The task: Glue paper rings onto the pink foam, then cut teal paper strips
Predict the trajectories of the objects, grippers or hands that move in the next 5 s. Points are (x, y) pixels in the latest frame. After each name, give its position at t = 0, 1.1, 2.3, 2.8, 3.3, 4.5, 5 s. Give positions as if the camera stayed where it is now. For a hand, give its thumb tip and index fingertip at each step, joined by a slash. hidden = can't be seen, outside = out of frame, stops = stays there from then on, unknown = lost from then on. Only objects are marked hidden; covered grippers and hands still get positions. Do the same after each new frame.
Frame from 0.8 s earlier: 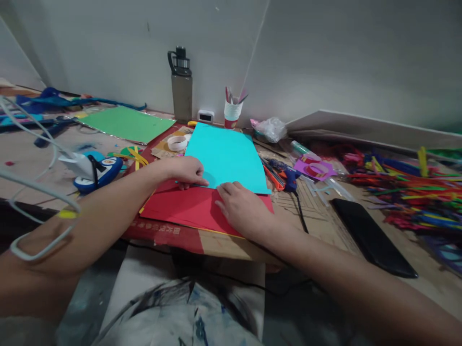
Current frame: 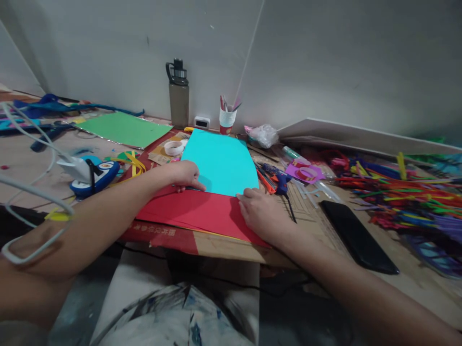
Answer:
orange and black cutting tool: (264, 180) (264, 180) (261, 173) (264, 171) (274, 170) (269, 173) (278, 166)
right hand: (239, 202)/(239, 205) (235, 206)/(237, 210) (266, 181)/(268, 183) (271, 179)/(271, 179) (273, 163)/(270, 169) (268, 172)/(270, 169) (283, 160)/(283, 169)

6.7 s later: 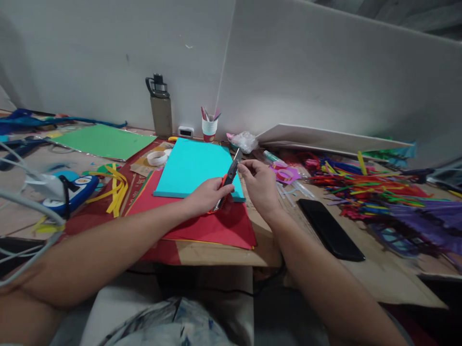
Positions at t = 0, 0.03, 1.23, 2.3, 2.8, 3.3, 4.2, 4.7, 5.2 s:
orange and black cutting tool: (230, 175) (230, 175) (223, 194) (224, 193) (223, 192) (223, 191) (230, 180) (231, 181) (231, 183)
left hand: (238, 185)/(232, 197) (239, 186)/(232, 198) (234, 191)/(233, 199) (235, 192)/(233, 199) (234, 190)/(232, 197) (234, 188)/(231, 195) (235, 193)/(231, 194) (232, 195)/(229, 196) (229, 196)/(229, 196)
right hand: (239, 164)/(237, 167) (239, 164)/(237, 168) (252, 156)/(254, 158) (246, 164)/(243, 166) unknown

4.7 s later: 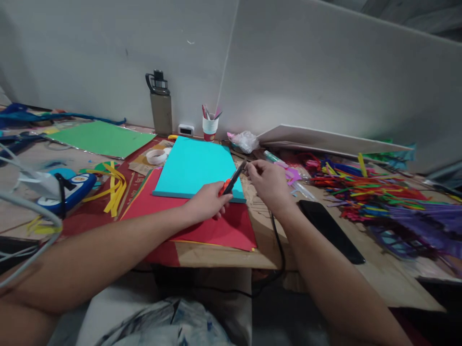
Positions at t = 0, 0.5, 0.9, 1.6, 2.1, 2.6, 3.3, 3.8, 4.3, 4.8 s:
teal paper sheet: (198, 167) (198, 167) (198, 167) (198, 167) (199, 168) (193, 165) (189, 171) stops
orange and black cutting tool: (232, 182) (232, 184) (233, 184) (228, 167) (238, 178) (255, 187) (251, 188) (248, 194) (243, 196) (243, 196)
left hand: (233, 196)/(229, 197) (230, 197)/(229, 196) (232, 197)/(231, 198) (233, 175)/(235, 172) (229, 196)/(226, 194) (212, 197)/(211, 199) (224, 199)/(227, 197) (224, 202)/(220, 205) (221, 196)/(222, 197) (223, 200)/(220, 201)
right hand: (247, 164)/(244, 171) (242, 169)/(242, 172) (245, 171)/(247, 173) (222, 194)/(221, 170) (252, 184)/(239, 174) (267, 191)/(254, 185) (252, 193)/(249, 190) (247, 198)/(250, 197) (242, 196)/(238, 193) (229, 202)/(226, 204)

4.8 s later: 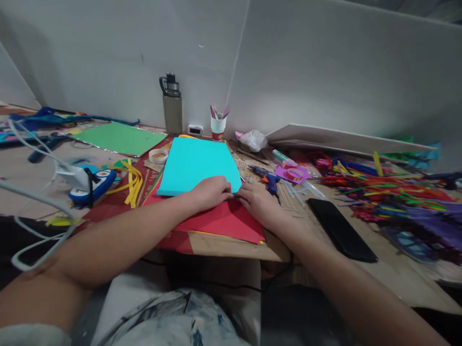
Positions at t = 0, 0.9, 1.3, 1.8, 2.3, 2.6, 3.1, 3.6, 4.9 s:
teal paper sheet: (200, 166) (201, 156) (204, 156) (209, 156) (209, 153) (224, 156) (220, 151) (220, 152) (192, 133)
left hand: (232, 196)/(229, 196) (231, 179)/(226, 179) (233, 174)/(227, 175) (229, 171)/(224, 171) (228, 167)/(224, 169) (225, 162)/(221, 161) (217, 155)/(209, 155) (211, 147)/(209, 148) (217, 147)/(222, 149)
right hand: (238, 198)/(235, 199) (240, 176)/(237, 180) (249, 172)/(246, 175) (252, 171)/(249, 172) (241, 170)/(237, 170) (246, 165)/(244, 171) (231, 154)/(231, 159) (239, 152)/(238, 155) (222, 175)/(212, 166)

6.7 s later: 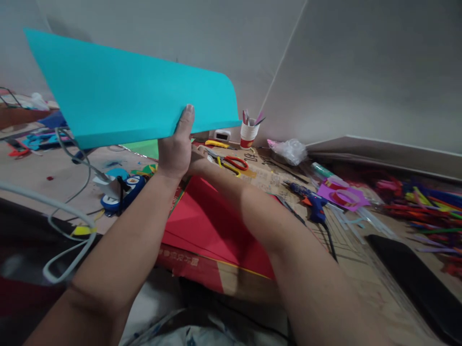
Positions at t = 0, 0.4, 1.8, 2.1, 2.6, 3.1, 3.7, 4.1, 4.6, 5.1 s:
teal paper sheet: hidden hidden (234, 145) (238, 147) (249, 140) (240, 147) (232, 141) (212, 124) (217, 129) (217, 130)
large scissors with yellow and red handles: (225, 162) (225, 162) (225, 162) (225, 162) (225, 162) (225, 162) (225, 162) (225, 162) (234, 169) (243, 176)
right hand: (179, 161)/(185, 150) (216, 164)/(215, 154) (285, 175)/(274, 186) (279, 178)/(273, 191) (290, 174)/(284, 186) (277, 176)/(266, 189) (288, 174)/(266, 190) (240, 170)/(242, 172) unknown

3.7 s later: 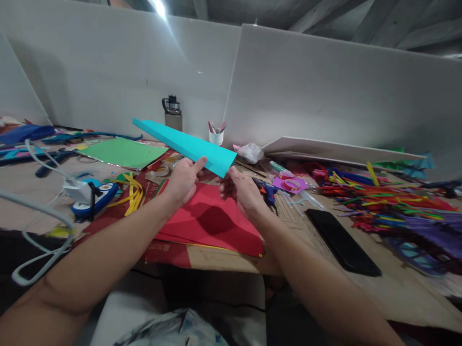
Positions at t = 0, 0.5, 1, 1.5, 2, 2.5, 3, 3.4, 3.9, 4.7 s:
teal paper sheet: (189, 146) (173, 134) (176, 138) (178, 139) (181, 141) (185, 141) (184, 142) (185, 151) (187, 155) (184, 145)
large scissors with yellow and red handles: (198, 170) (198, 170) (205, 174) (212, 178) (246, 194) (245, 201) stops
left hand: (212, 156)/(211, 161) (181, 134)/(179, 138) (193, 144)/(190, 147) (189, 146)/(185, 150) (184, 145)/(179, 147) (190, 152)/(188, 154) (189, 151)/(186, 155) (193, 159)/(192, 163) (199, 157)/(193, 165) (203, 160)/(201, 155)
right hand: (231, 167)/(221, 183) (207, 172)/(210, 174) unknown

